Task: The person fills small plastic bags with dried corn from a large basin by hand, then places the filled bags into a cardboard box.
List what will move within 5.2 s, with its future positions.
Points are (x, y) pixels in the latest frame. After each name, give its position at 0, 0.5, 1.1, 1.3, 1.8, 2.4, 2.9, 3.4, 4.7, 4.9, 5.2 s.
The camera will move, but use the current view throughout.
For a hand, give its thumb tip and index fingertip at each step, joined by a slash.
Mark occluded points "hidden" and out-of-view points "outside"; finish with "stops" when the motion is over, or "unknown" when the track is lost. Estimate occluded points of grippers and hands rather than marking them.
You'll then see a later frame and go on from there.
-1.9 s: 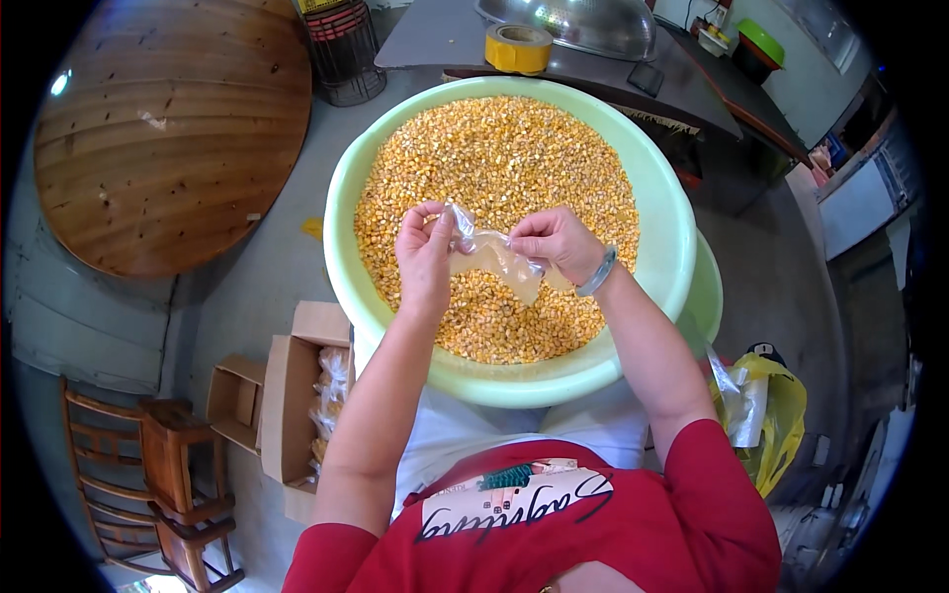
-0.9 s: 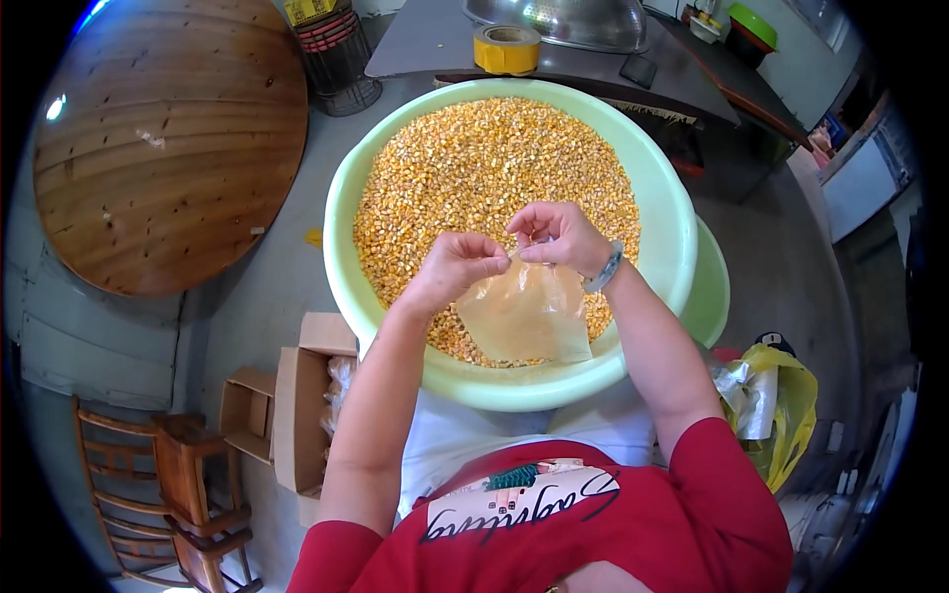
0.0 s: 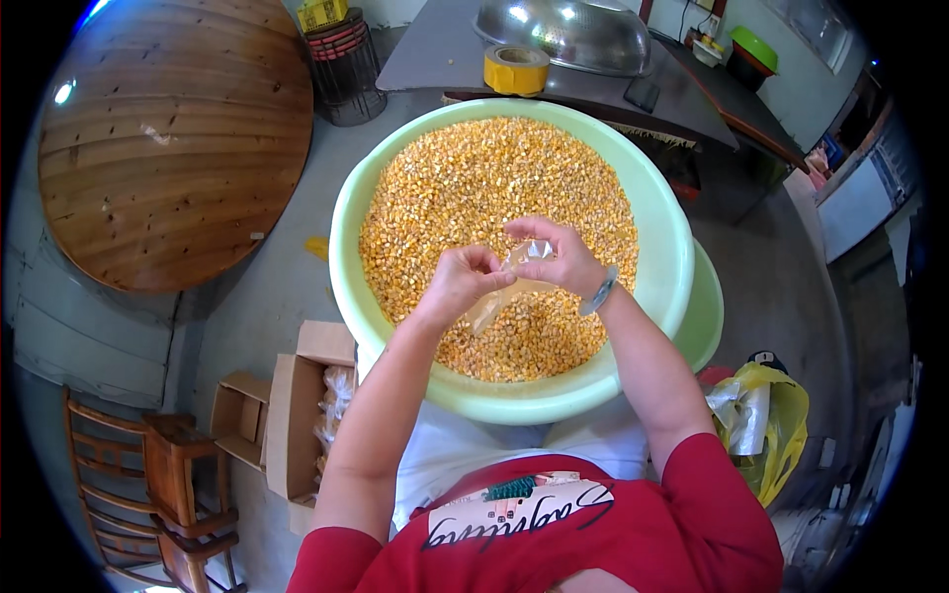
small clear plastic bag: (512, 285) (496, 284) (498, 286) (493, 276) (500, 288) (515, 297) (511, 285) (480, 258) (489, 257) (489, 254) (472, 251)
left hand: (512, 279)/(498, 279) (512, 265)/(507, 265) (511, 259)/(510, 258) (497, 253)/(496, 253) (506, 262)/(508, 259) (499, 251)/(502, 254) (510, 267)/(501, 270) (510, 264)/(500, 260) (470, 250)/(467, 255) (457, 243)/(465, 241) (430, 230)/(435, 231)
right hand: (523, 259)/(517, 230) (510, 252)/(511, 257) (513, 244)/(518, 257) (517, 242)/(520, 253) (525, 227)/(519, 235) (518, 240)/(515, 240) (515, 244)/(513, 245) (503, 257)/(505, 258) (538, 231)/(532, 235) (540, 232)/(538, 240) (530, 248)/(534, 255)

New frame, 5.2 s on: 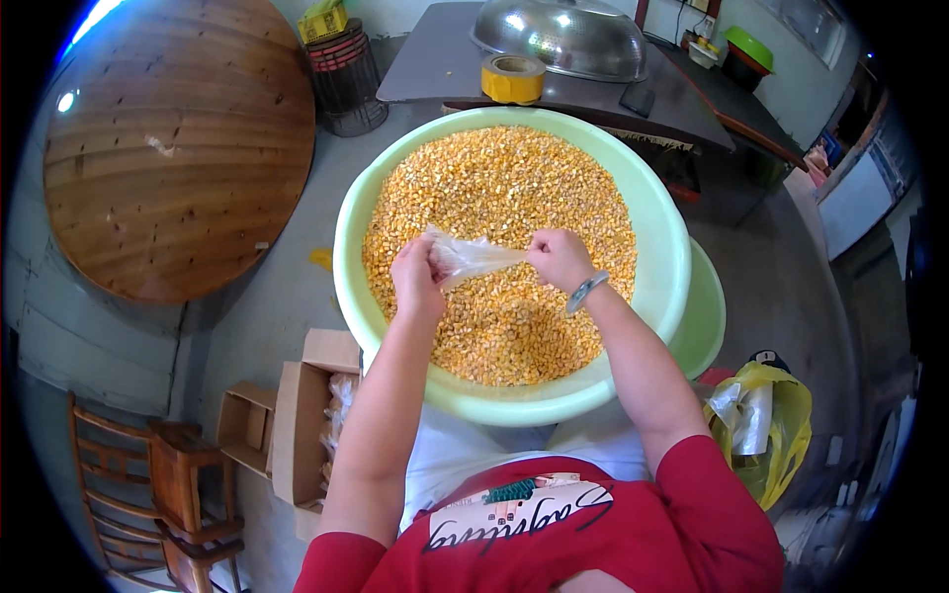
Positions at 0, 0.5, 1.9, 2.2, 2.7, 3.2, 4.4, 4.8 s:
small clear plastic bag: (472, 258) (491, 290) (514, 277) (499, 288) (492, 281) (510, 294) (493, 277) (497, 279)
left hand: (430, 239)/(435, 239) (495, 250)/(489, 260) (478, 286)/(470, 285) (477, 255)/(480, 258) (464, 266)/(458, 263) (482, 266)/(481, 261) (465, 252)/(463, 265) (459, 250)/(453, 261)
right hand: (529, 254)/(533, 260) (502, 256)/(496, 249) (537, 241)/(533, 237) (509, 271)/(516, 269) (525, 284)/(528, 274) (526, 278)/(527, 270) (521, 260)/(524, 272) (530, 252)/(526, 219)

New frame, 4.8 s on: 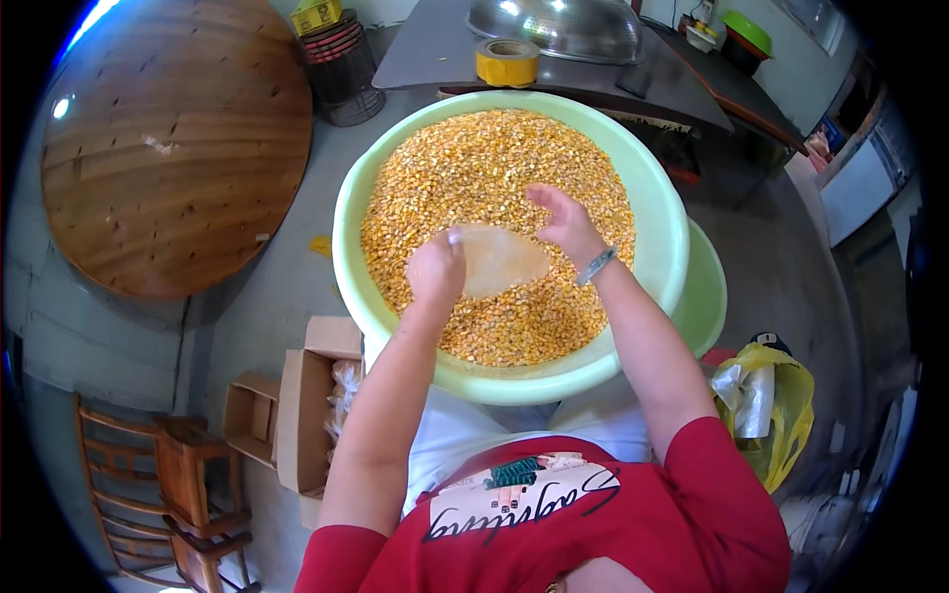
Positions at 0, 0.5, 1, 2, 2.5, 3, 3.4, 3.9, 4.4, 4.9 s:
small clear plastic bag: (497, 259) (517, 250) (505, 285) (516, 310) (492, 291) (506, 312) (518, 316) (518, 320) (517, 325) (509, 315)
left hand: (459, 231)/(453, 242) (465, 263)/(460, 262) (476, 255)/(474, 251) (509, 253)/(496, 223) (452, 266)/(449, 266) (461, 309)/(461, 296) (486, 307)/(470, 302) (486, 316)/(471, 301) (487, 305)/(474, 304) (481, 303)/(477, 296)
right hand: (530, 232)/(525, 199) (553, 226)/(545, 218) (502, 255)/(497, 246) (518, 239)/(521, 239) (518, 307)/(515, 308) (530, 298)/(526, 302) (518, 242)/(515, 209) (512, 252)/(519, 251) (509, 243)/(524, 258) (512, 286)/(522, 289)

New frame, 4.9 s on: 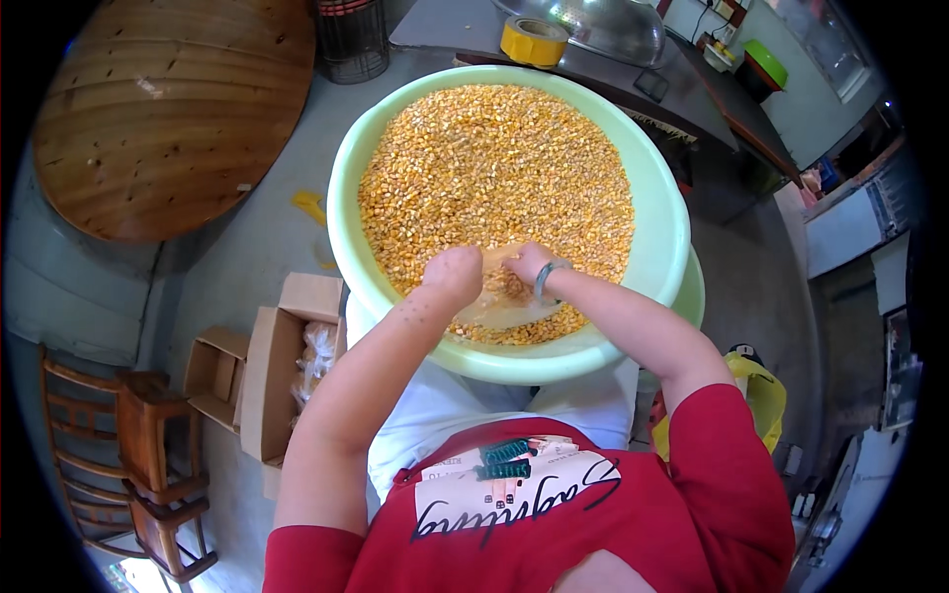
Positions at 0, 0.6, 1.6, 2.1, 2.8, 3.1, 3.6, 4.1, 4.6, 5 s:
left hand: (474, 276)/(470, 269) (469, 278)/(466, 275) (464, 283)/(460, 272) (470, 290)/(460, 278) (460, 282)/(459, 272) (465, 280)/(465, 271) (461, 279)/(458, 270) stops
right hand: (505, 264)/(513, 268) (518, 335)/(500, 334) (484, 233)/(489, 223) (516, 199)/(516, 207) (481, 281)/(481, 288) (479, 300)/(474, 297) (521, 250)/(511, 253) (540, 222)/(547, 206) (508, 230)/(520, 224) (518, 213)/(529, 224)

